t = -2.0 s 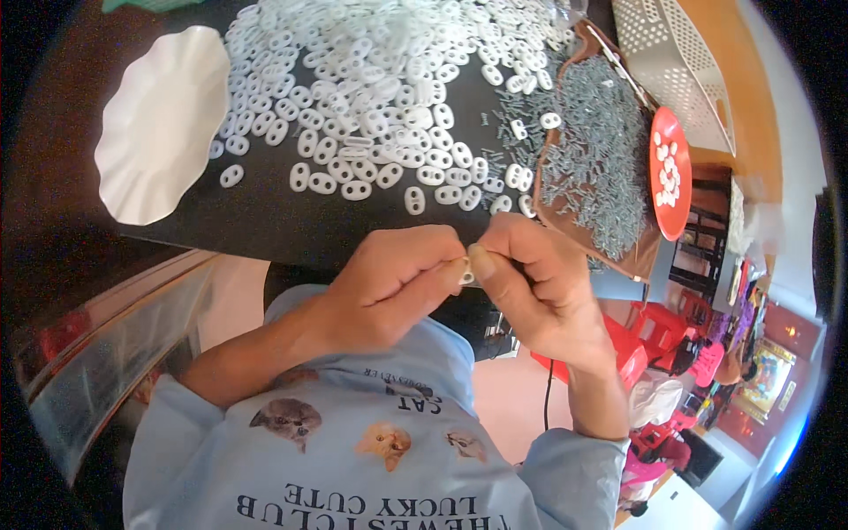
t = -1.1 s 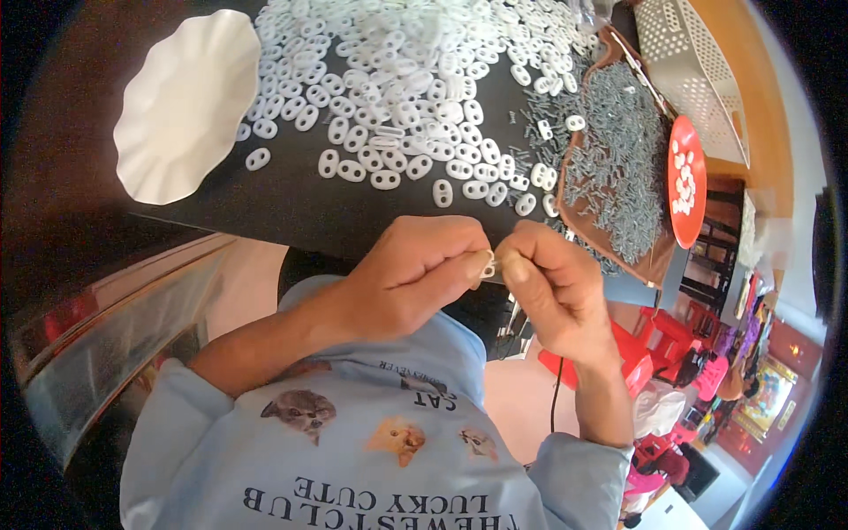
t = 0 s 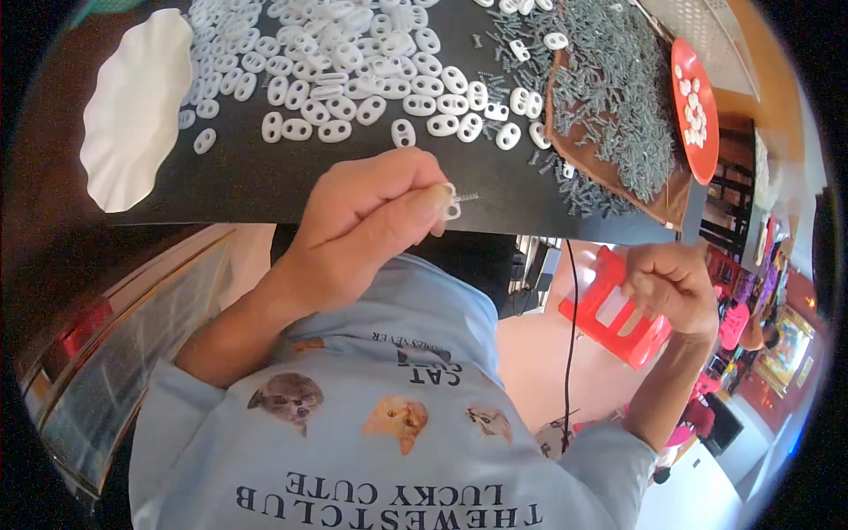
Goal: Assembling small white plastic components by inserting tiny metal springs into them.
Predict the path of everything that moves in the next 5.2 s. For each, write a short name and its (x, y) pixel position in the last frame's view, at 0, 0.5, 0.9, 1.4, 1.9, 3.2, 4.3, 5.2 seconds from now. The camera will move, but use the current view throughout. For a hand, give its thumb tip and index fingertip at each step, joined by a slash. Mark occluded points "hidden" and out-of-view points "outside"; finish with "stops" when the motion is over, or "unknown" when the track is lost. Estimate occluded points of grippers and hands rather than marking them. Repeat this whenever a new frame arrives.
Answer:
left hand: (431, 196)/(434, 217) (424, 199)/(429, 221) (431, 198)/(433, 218) (440, 198)/(434, 219) (441, 197)/(435, 218) stops
right hand: (642, 275)/(639, 292) (564, 300)/(564, 305) (509, 272)/(531, 267) (493, 262)/(525, 259) (502, 261)/(527, 251) (506, 283)/(527, 250) (503, 257)/(523, 245) (512, 258)/(532, 257)

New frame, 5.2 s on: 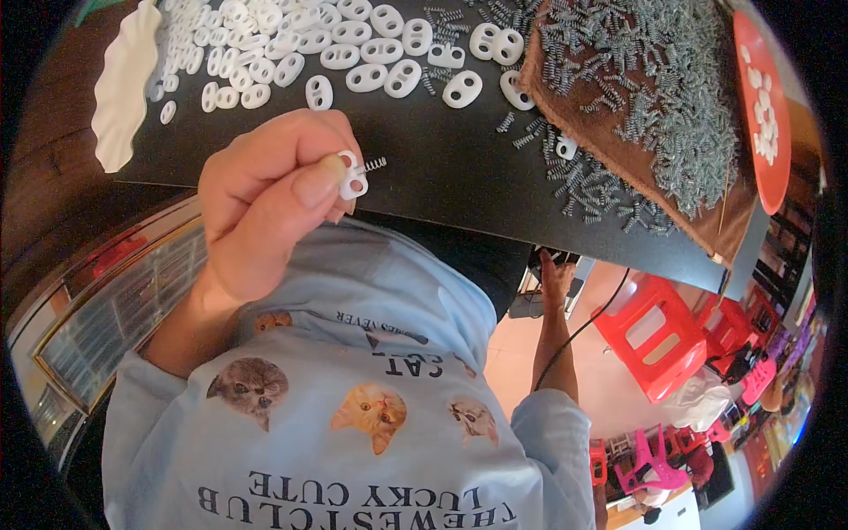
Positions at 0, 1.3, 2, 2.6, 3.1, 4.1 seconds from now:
right hand: (543, 253)/(566, 257) (540, 253)/(559, 258) (545, 250)/(556, 263) (545, 251)/(553, 263) (555, 280)/(561, 287) (553, 261)/(547, 240)

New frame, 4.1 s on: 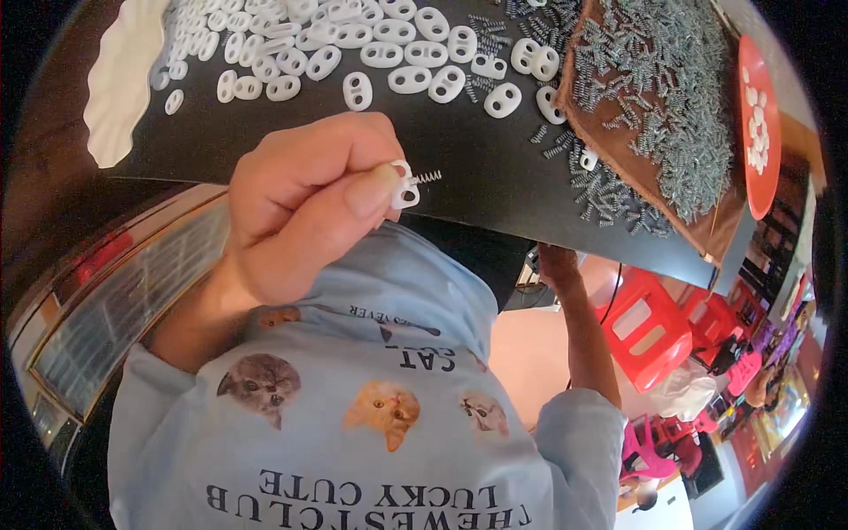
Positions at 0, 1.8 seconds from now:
right hand: (545, 255)/(539, 234) (555, 272)/(577, 259)

